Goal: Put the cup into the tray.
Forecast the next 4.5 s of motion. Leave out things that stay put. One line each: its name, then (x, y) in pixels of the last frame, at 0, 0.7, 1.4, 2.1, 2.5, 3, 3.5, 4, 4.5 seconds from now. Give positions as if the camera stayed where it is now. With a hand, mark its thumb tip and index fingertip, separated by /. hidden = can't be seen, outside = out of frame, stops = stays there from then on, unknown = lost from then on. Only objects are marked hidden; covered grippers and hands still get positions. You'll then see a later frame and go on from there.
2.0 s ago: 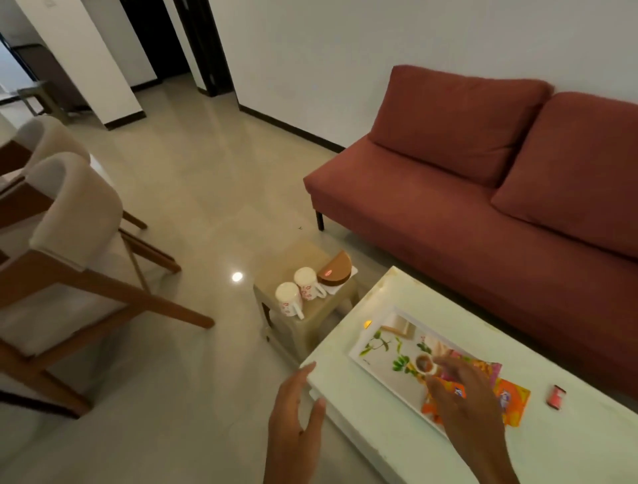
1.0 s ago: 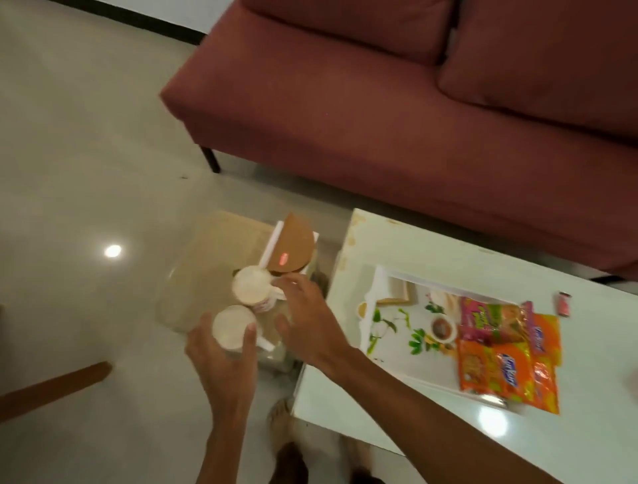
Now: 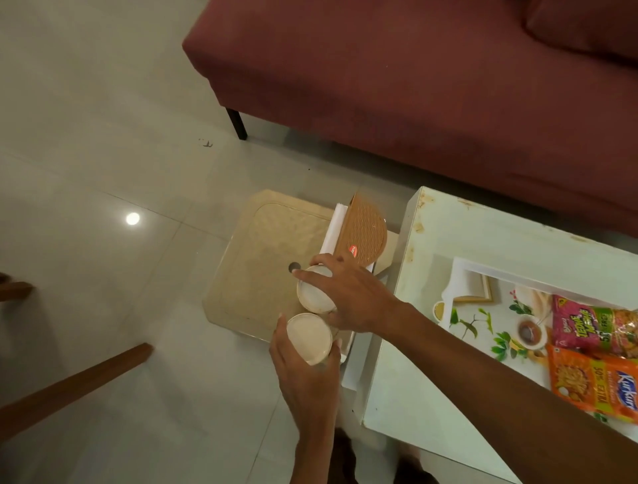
white mug with red flowers: (309, 337) (306, 339) (288, 352) (394, 367) (487, 379) (539, 369) (538, 364) (548, 366) (569, 367)
white mug with red flowers: (315, 289) (314, 290) (321, 289) (478, 318) (585, 350) (571, 315) (550, 303) (552, 301) (559, 305)
left hand: (347, 343)/(285, 315) (343, 342)/(289, 318) (332, 358)/(272, 326) (465, 425)/(416, 329) (555, 429)/(517, 342) (582, 408)/(585, 337) (575, 395)/(567, 333) (582, 398)/(575, 338) (630, 396)/(596, 331)
right hand: (320, 320)/(299, 269) (324, 318)/(301, 271) (323, 322)/(312, 266) (485, 349)/(546, 292) (587, 364)/outside (570, 330)/(619, 297) (551, 320)/(582, 286) (542, 313)/(582, 284) (567, 381)/(589, 344)

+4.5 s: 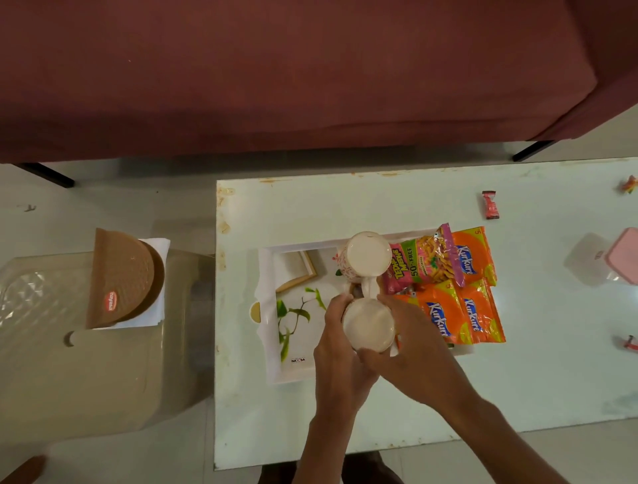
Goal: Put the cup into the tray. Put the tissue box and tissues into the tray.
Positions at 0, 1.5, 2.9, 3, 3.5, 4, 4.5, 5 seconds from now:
white mug with red flowers: (368, 325) (375, 325) (386, 325) stops
brown semicircular tissue holder: (125, 278) (125, 278) (119, 269) (112, 268) (155, 288) (281, 312) (302, 304) (303, 301)
left hand: (403, 341)/(353, 289) (377, 350)/(345, 315) (82, 288)/(89, 276) (79, 289)/(86, 276) (136, 302)/(145, 290) (263, 315)/(259, 297) (297, 316)/(291, 299) (300, 315)/(290, 298)
right hand: (353, 349)/(375, 295) (358, 358)/(374, 303) (134, 279)/(148, 270) (126, 277)/(137, 267) (153, 287)/(173, 263) (297, 328)/(297, 311) (311, 319)/(311, 309) (315, 320)/(319, 305)

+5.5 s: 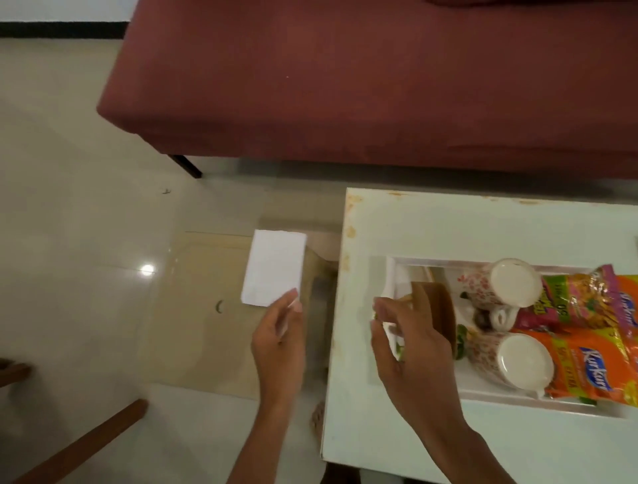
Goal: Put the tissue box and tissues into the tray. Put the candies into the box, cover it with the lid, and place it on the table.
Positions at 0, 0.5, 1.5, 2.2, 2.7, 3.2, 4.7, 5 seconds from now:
white tissues: (274, 267) (276, 268) (306, 265) (389, 298) (421, 314) (467, 301) (439, 310) (439, 310)
left hand: (300, 306)/(296, 291) (243, 264)/(238, 255) (285, 263)/(297, 263) (354, 285)/(363, 274) (404, 298)/(407, 283) (425, 258)/(429, 265) (374, 312)/(372, 301) (367, 312)/(366, 303)
right hand: (374, 321)/(374, 300) (289, 271)/(298, 267) (311, 256)/(312, 245) (408, 291)/(402, 270) (465, 305)/(452, 277) (475, 317)/(480, 305) outside outside

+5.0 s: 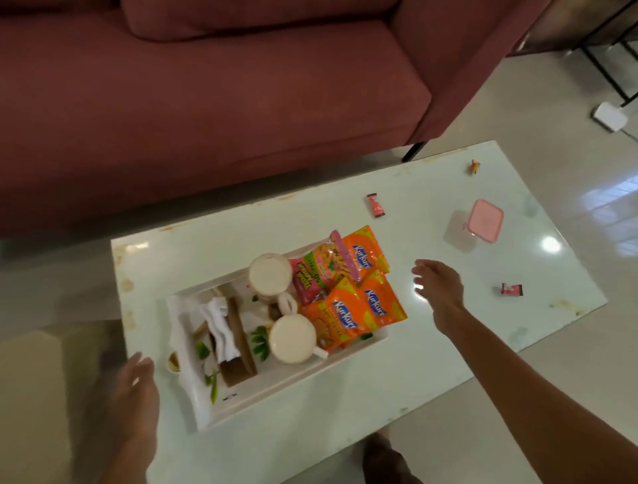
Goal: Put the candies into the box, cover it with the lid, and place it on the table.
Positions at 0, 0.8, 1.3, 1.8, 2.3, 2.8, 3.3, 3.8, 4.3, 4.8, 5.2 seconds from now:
white mug with red flowers: (292, 337) (292, 337) (296, 337) (368, 316) (409, 298) stops
white mug with red flowers: (270, 276) (270, 276) (272, 274) (344, 252) (385, 241) stops
brown semicircular tissue holder: (231, 341) (231, 341) (233, 340) (301, 316) (347, 296) stops
white tissues: (220, 328) (220, 328) (223, 327) (296, 300) (346, 282) stops
white printed serving tray: (277, 324) (287, 318) (286, 320) (351, 301) (389, 285) stops
clear plastic box: (480, 226) (480, 226) (480, 226) (480, 226) (480, 226) (480, 226) (480, 226) (480, 226) (480, 226) (490, 228) (567, 211)
pink plastic lid: (485, 221) (485, 221) (485, 221) (485, 221) (485, 221) (485, 221) (485, 221) (485, 221) (485, 221) (497, 223) (584, 204)
left hand: (151, 365)/(153, 354) (177, 351)/(182, 346) (180, 350)/(177, 348) (247, 321)/(246, 317) (300, 302)/(297, 299) (303, 302)/(298, 299) (302, 314)/(297, 307) (424, 343)/(431, 336) (505, 216)/(499, 212) (510, 209)/(506, 208) (567, 184)/(553, 193)
right hand: (419, 270)/(414, 266) (378, 272)/(372, 276) (370, 271)/(369, 276) (433, 261)/(433, 268) (465, 248)/(464, 255) (464, 248)/(463, 254) (487, 248)/(479, 254) (521, 245)/(523, 230) (487, 250)/(484, 197) (498, 250)/(494, 200) (589, 241)/(580, 168)

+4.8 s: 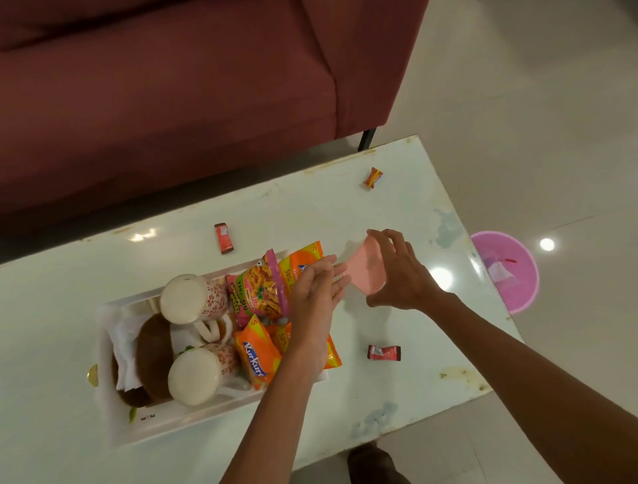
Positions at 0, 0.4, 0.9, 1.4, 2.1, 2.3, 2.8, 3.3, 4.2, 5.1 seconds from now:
clear plastic box: (364, 269) (380, 283) (342, 302) (331, 303) (336, 298) (333, 300) (326, 310) (321, 305) (292, 295) (331, 278)
pink plastic lid: (367, 265) (393, 279) (341, 281) (314, 293) (335, 254) (408, 224) (413, 281) (397, 294) stops
red wrapped candy: (384, 352) (384, 352) (384, 352) (384, 352) (384, 352) (384, 352) (384, 352) (384, 352) (332, 287) (335, 280)
left hand: (332, 266)/(339, 259) (358, 251)/(375, 250) (306, 264)/(358, 267) (293, 276)/(335, 268) (290, 282)/(321, 262) (295, 290)/(327, 269) (295, 293)/(325, 267) (294, 289)/(321, 269) (256, 284)/(289, 260) (293, 255)/(331, 245)
right hand: (363, 303)/(370, 232) (393, 340)/(389, 222) (357, 343)/(336, 268) (311, 362)/(306, 292) (369, 268)/(355, 241) (478, 209)/(439, 244) (440, 288)/(432, 286) (433, 296)/(432, 296) (328, 309)/(339, 284) (404, 213)/(406, 207)

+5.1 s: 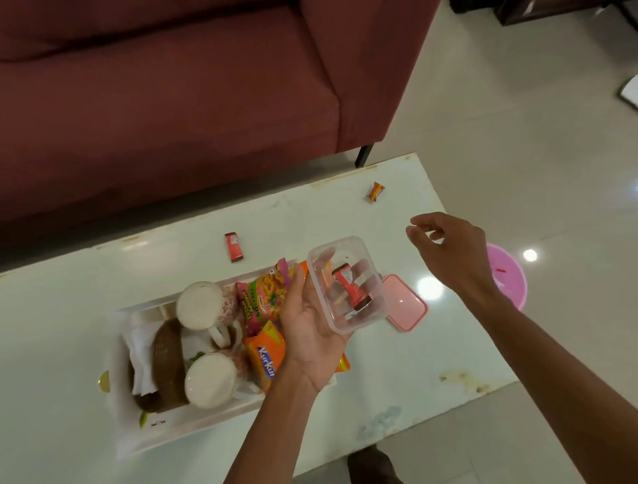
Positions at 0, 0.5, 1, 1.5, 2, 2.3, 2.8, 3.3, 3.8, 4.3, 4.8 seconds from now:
clear plastic box: (347, 284) (366, 260) (354, 259) (323, 270) (161, 297) (82, 317) (79, 328) (163, 330) (307, 311) (344, 297) (343, 296)
pink plastic lid: (403, 302) (403, 302) (403, 302) (403, 302) (403, 302) (403, 302) (403, 302) (403, 302) (403, 302) (389, 299) (432, 242)
red wrapped candy: (351, 286) (371, 258) (358, 257) (333, 279) (162, 294) (83, 313) (76, 325) (165, 328) (319, 307) (359, 290) (355, 290)
orange wrapped candy: (376, 192) (376, 192) (381, 191) (322, 281) (159, 305) (84, 325) (81, 335) (166, 329) (305, 318) (342, 304) (340, 303)
red wrapped candy: (233, 247) (233, 247) (233, 247) (233, 247) (233, 248) (233, 249) (178, 235) (145, 336) (281, 317) (323, 301) (321, 301)
left hand: (315, 263)/(345, 254) (338, 243)/(359, 231) (325, 244)/(345, 233) (288, 255)/(315, 243) (107, 293)/(150, 265) (25, 319)/(78, 284) (21, 331)/(76, 295) (112, 310)/(162, 285) (272, 295)/(299, 271) (315, 277)/(344, 263) (311, 277)/(340, 263)
right hand: (412, 226)/(413, 220) (378, 204)/(384, 178) (377, 190)/(374, 182) (323, 298)/(303, 259) (224, 228)/(228, 222) (226, 236)/(225, 228) (165, 212)/(175, 208) (104, 302)/(93, 287) (397, 303)/(414, 281) (379, 321)/(401, 280) (408, 255)/(460, 207)

